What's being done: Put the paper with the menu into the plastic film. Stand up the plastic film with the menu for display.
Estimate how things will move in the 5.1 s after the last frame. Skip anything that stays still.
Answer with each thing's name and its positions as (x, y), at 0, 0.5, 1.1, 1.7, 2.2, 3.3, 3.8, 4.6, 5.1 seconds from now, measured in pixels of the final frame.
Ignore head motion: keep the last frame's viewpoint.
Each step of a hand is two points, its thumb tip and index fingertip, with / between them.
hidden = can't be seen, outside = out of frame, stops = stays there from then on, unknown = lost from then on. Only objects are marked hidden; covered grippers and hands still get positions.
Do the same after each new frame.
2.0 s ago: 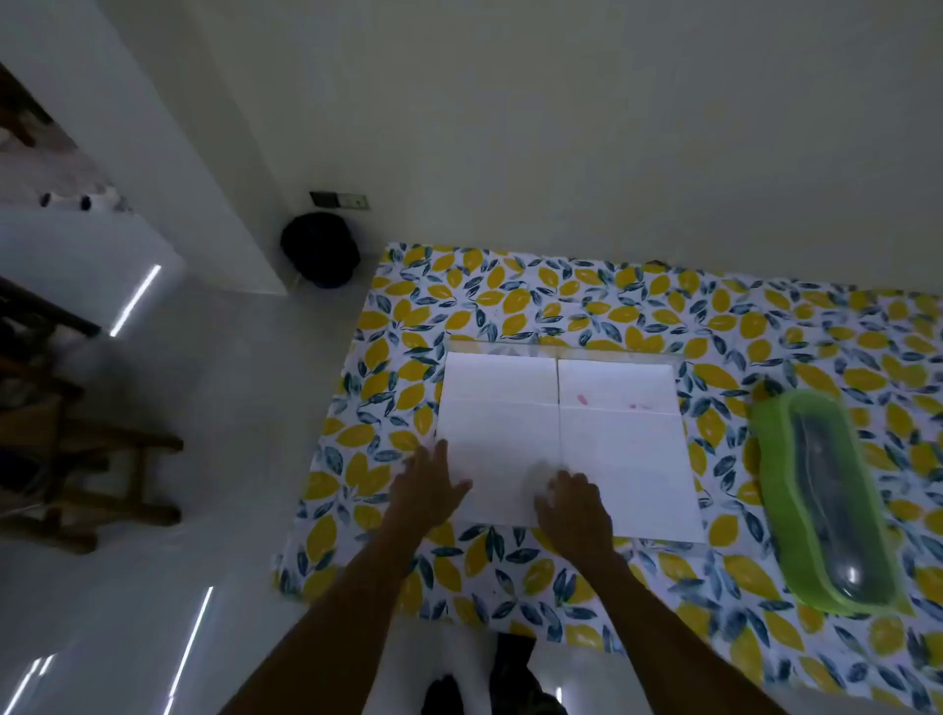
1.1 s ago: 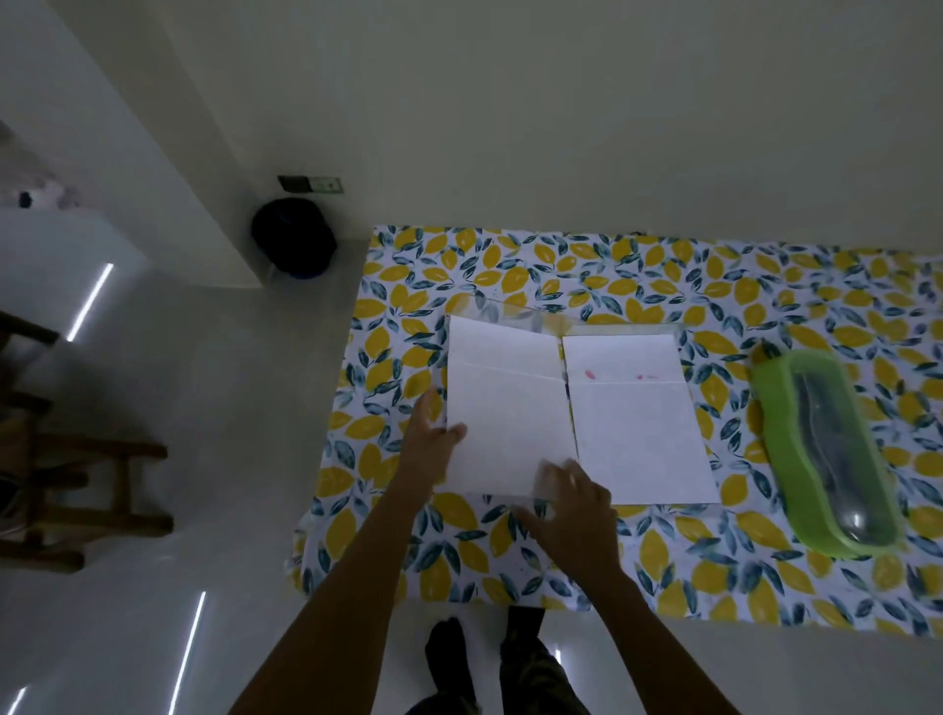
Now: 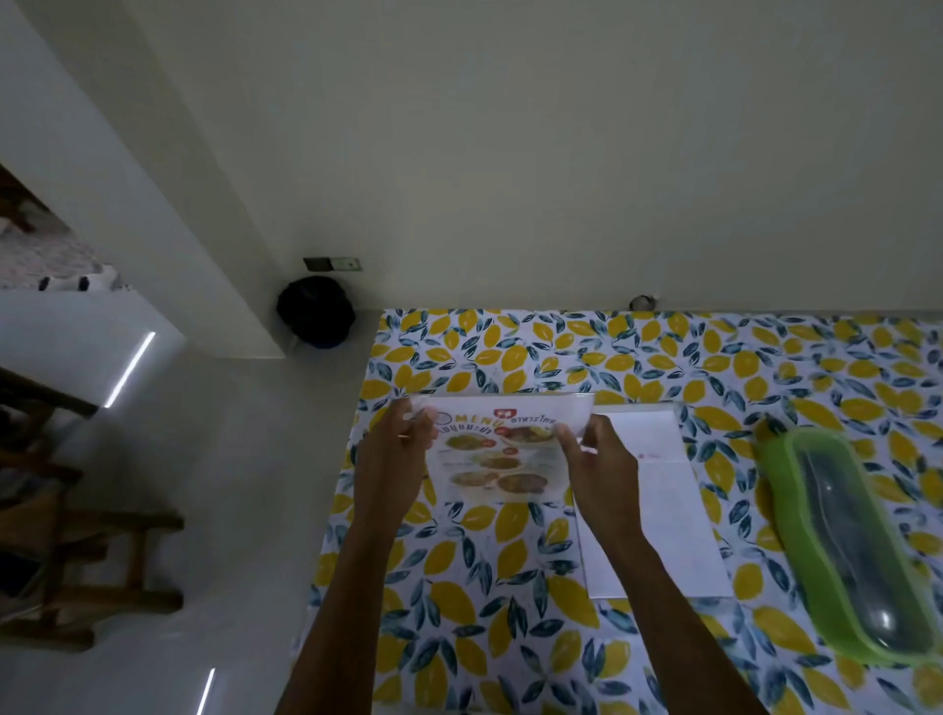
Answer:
Chinese food menu in clear stand: (650, 495) (650, 495) (650, 495) (650, 495) (644, 493) (755, 550) (704, 458) (696, 458) (706, 449)
left hand: (428, 409)/(425, 418) (446, 405)/(413, 380) (457, 466)/(413, 432) (599, 553)/(564, 524) (618, 538)/(578, 525) (693, 553)/(665, 532) (661, 380)/(646, 402) (645, 390)/(618, 377) (459, 474)/(446, 462)
right hand: (562, 422)/(581, 450) (550, 465)/(561, 437) (584, 491)/(605, 466) (713, 585)/(730, 565) (713, 563)/(720, 555) (926, 585)/(917, 578) (842, 399)/(824, 410) (807, 430)/(825, 417) (618, 508)/(641, 485)

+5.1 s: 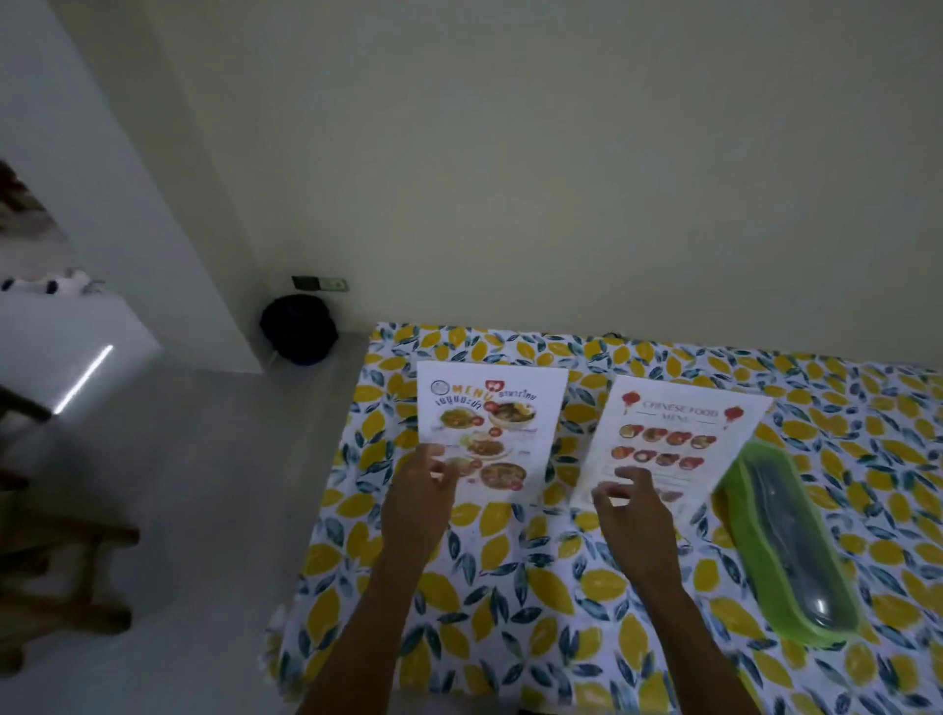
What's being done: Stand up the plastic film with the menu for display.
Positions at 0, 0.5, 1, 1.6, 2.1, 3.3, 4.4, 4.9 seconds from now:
Thai food menu in clear stand: (485, 438) (485, 438) (486, 435) (446, 344) (426, 284) (418, 288) stops
Chinese food menu in clear stand: (660, 457) (660, 457) (660, 457) (660, 457) (660, 457) (660, 457) (660, 457) (646, 444)
left hand: (456, 457)/(442, 449) (429, 464)/(395, 441) (434, 457)/(410, 432) (396, 348)/(386, 354) (384, 287)/(379, 284) (387, 308)/(373, 310) (597, 453)/(569, 433) (601, 453)/(587, 446)
right hand: (594, 490)/(614, 472) (537, 474)/(558, 452) (532, 473)/(542, 453) (493, 366)/(503, 373) (468, 299)/(474, 309) (472, 323)/(483, 319) (688, 493)/(691, 488) (694, 469)/(712, 467)

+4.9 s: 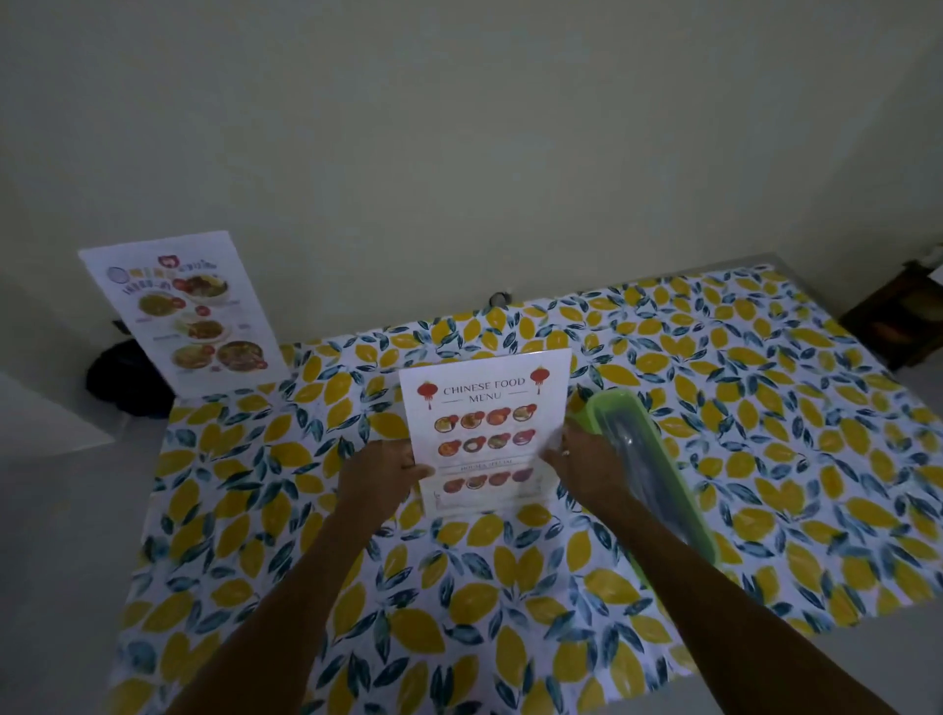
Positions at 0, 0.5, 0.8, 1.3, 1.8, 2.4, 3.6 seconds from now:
Chinese food menu in clear stand: (485, 438) (554, 318) (672, 296) (816, 253) (845, 247) (801, 209) (771, 218)
left hand: (433, 466)/(422, 460) (497, 343)/(473, 341) (620, 324)/(594, 318) (762, 286)/(726, 287) (801, 267)/(768, 264) (776, 230)/(741, 230) (741, 243)/(728, 244)
right hand: (539, 450)/(559, 440) (607, 335)/(629, 331) (724, 313)/(743, 305) (867, 270)/(886, 268) (893, 260)/(913, 255) (840, 216)/(851, 210) (809, 230)/(811, 228)

